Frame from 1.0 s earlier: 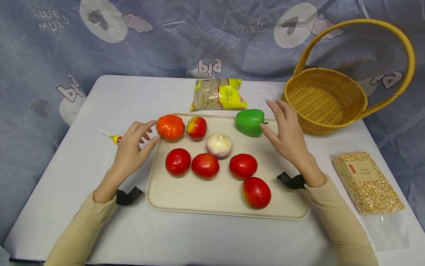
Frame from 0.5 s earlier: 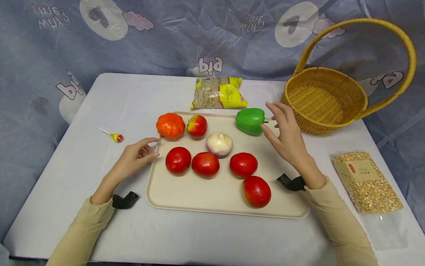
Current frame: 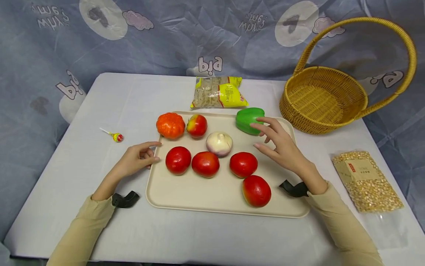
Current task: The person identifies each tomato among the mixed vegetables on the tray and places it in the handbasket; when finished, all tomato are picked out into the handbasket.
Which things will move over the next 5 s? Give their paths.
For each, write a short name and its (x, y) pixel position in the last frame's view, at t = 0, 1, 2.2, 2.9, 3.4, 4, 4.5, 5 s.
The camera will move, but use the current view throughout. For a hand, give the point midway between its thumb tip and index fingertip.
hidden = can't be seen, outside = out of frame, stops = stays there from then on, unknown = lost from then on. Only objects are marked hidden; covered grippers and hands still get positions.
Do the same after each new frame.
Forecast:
red tomato: (244, 164) (244, 164) (252, 154) (289, 108) (306, 90) (311, 91) (307, 98) (308, 97)
right hand: (259, 135) (246, 163) (256, 156) (296, 108) (312, 87) (316, 84) (312, 91) (315, 90)

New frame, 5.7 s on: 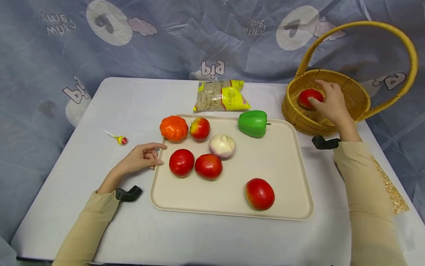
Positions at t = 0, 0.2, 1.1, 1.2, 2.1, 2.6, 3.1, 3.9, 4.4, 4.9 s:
red tomato: (260, 194) (260, 194) (260, 194) (260, 194) (260, 194) (260, 193) (268, 167) (309, 104) (317, 103) (313, 105)
right hand: (318, 87) (316, 88) (281, 139) (276, 149) (263, 200) (263, 201) (272, 174) (314, 108) (321, 103) (316, 101)

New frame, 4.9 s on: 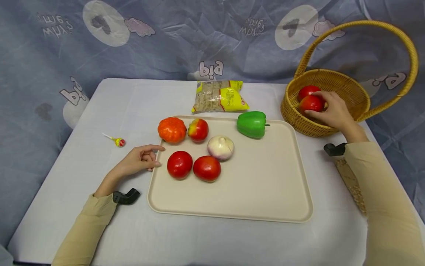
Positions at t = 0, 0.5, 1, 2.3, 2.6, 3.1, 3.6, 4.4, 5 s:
right hand: (315, 101) (314, 100) (312, 97) (313, 99) (304, 104) (279, 120) (254, 138) (223, 161) (211, 172)

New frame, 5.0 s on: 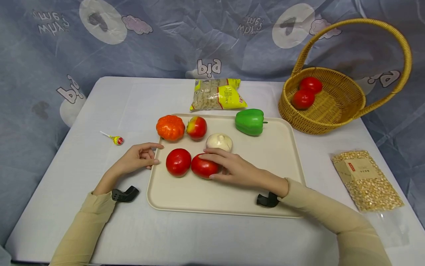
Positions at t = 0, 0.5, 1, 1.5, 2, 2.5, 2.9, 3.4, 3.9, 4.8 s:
red tomato: (205, 166) (205, 166) (207, 167) (216, 162) (238, 146) (271, 121) (295, 106) (316, 101) (313, 105) (300, 97)
right hand: (209, 169) (206, 173) (209, 173) (218, 169) (241, 152) (275, 126) (298, 109) (318, 100) (314, 103) (305, 96)

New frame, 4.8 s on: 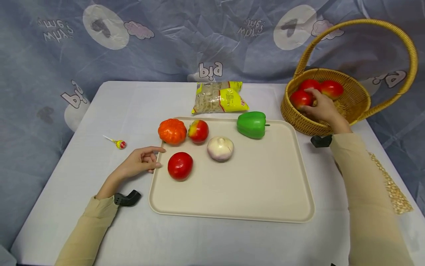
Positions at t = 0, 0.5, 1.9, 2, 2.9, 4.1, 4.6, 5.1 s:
red tomato: (180, 166) (180, 166) (180, 166) (180, 166) (180, 166) (178, 167) (180, 167) (191, 168)
right hand: (308, 97) (311, 96) (284, 103) (278, 106) (213, 145) (175, 173) (178, 175) (191, 177)

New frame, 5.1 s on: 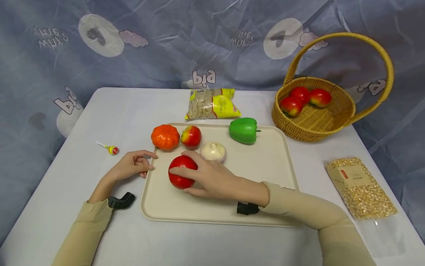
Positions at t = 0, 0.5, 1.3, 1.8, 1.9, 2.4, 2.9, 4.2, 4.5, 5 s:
red tomato: (183, 172) (219, 152) (300, 106) (312, 108) stops
right hand: (182, 181) (217, 161) (301, 106) (316, 104) (315, 106) (314, 109) (315, 108) (307, 100) (290, 100) (255, 106)

